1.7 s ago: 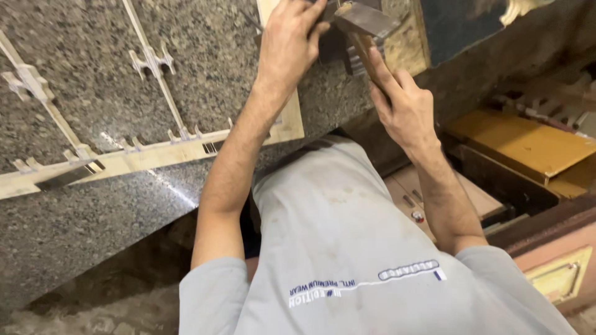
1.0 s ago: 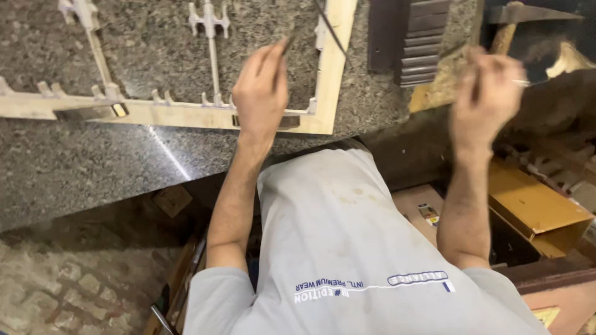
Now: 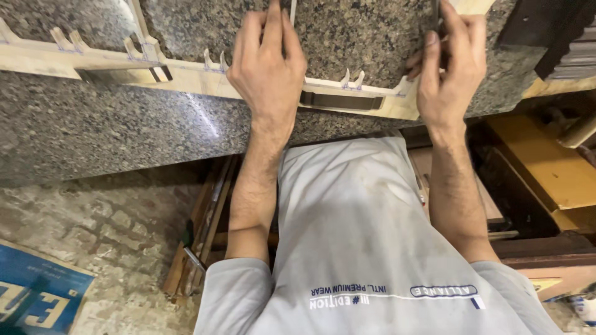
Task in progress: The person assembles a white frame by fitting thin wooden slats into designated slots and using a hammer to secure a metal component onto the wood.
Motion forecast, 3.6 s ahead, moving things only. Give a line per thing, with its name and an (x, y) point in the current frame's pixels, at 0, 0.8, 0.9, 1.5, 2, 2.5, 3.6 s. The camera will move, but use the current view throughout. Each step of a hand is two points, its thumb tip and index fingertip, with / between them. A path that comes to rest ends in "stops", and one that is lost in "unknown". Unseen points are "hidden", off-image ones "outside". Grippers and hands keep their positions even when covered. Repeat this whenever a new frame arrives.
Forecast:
bent steel strip: (278, 5) outside outside (308, 5) (305, 31) (298, 22) outside
thin metal marking tool: (435, 17) (451, 21) (453, 19) hidden hidden (473, 28) outside
left hand: (283, 19)/outside (298, 22)/outside (300, 20)/outside (315, 12)/outside outside (311, 4)/outside outside
right hand: (435, 36)/(438, 11) (449, 35)/(455, 12) (451, 35)/(456, 12) (464, 31)/(468, 17) (466, 34)/(457, 36) (454, 43)/(462, 22) (453, 24)/(463, 12)

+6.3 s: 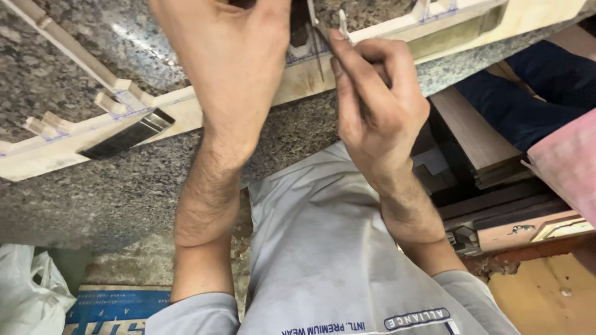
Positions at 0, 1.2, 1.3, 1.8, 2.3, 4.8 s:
bent steel strip: hidden (271, 20) (272, 19) (277, 9) (284, 60) hidden
thin metal marking tool: (323, 39) (296, 48) (295, 49) (378, 36) hidden hidden
right hand: (336, 58)/(334, 33) (313, 66)/(309, 40) (313, 67)/(309, 41) (395, 56)/(403, 40) (566, 4)/outside outside

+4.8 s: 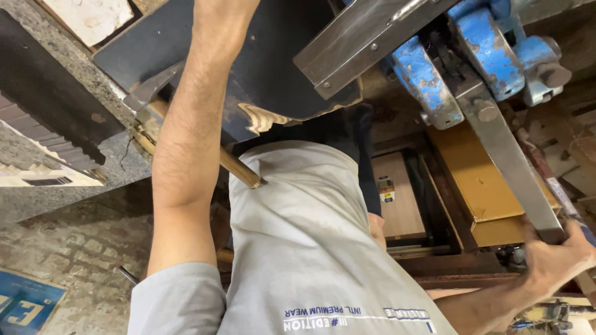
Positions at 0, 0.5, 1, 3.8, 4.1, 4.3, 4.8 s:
wooden-handled hammer: (163, 110) (163, 110) (163, 110) (163, 110) (163, 110) (163, 110) (126, 62)
bent steel strip: hidden hidden hidden hidden hidden outside (6, 134)
steel lever of blue cutter: (512, 163) (517, 157) (464, 160) hidden hidden hidden (141, 244)
right hand: (536, 228)/(547, 223) (522, 205)/(536, 195) (423, 194)/(451, 188) unknown

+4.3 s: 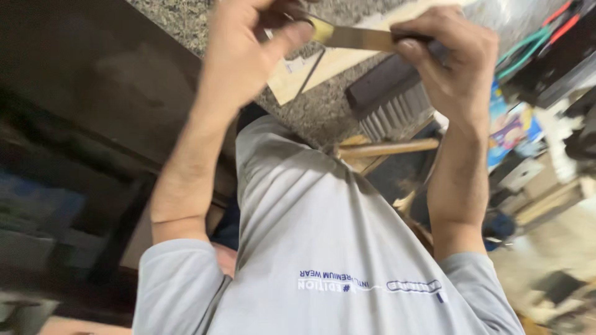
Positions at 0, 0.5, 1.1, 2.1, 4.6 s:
wooden-handled hammer: (396, 147) (410, 129) (410, 185) (386, 189) (384, 171)
bent steel strip: (356, 37) (398, 107) (404, 114) hidden hidden
left hand: (316, 32)/(312, 1) (388, 126)/(388, 114) (406, 118)/(398, 122) (405, 105)/(400, 113) (428, 113)/(420, 124)
right hand: (404, 44)/(408, 29) (449, 134)/(451, 126) (416, 179)/(439, 176) (362, 194)/(404, 199) (351, 194)/(383, 195)

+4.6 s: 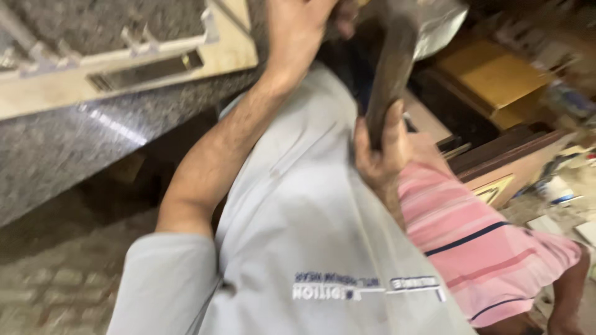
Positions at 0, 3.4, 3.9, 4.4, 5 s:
wooden-handled hammer: (399, 61) outside outside outside outside
right hand: (362, 128)/(401, 104) outside outside outside outside

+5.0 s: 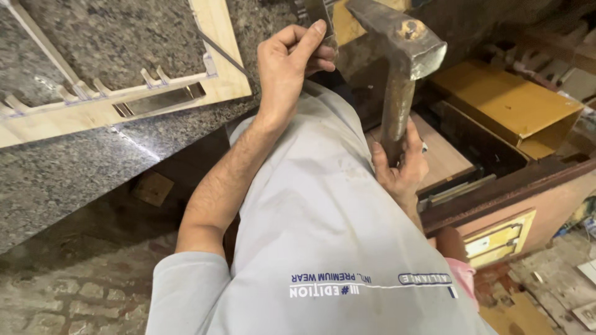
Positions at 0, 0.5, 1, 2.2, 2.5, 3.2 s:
wooden-handled hammer: (400, 84) (406, 80) (403, 84) (415, 97) (417, 110) (379, 82)
bent steel strip: (317, 13) (326, 21) (331, 27) hidden hidden hidden
left hand: (319, 25)/(323, 42) (317, 17)/(324, 32) (321, 14)/(330, 24) (323, 16)/(331, 29) (326, 11)/(335, 25) (322, 1)/(331, 24)
right hand: (378, 143)/(412, 119) (372, 140)/(410, 113) (371, 137)/(404, 120) (367, 142)/(396, 127) (376, 141)/(412, 132) (362, 136)/(387, 116)

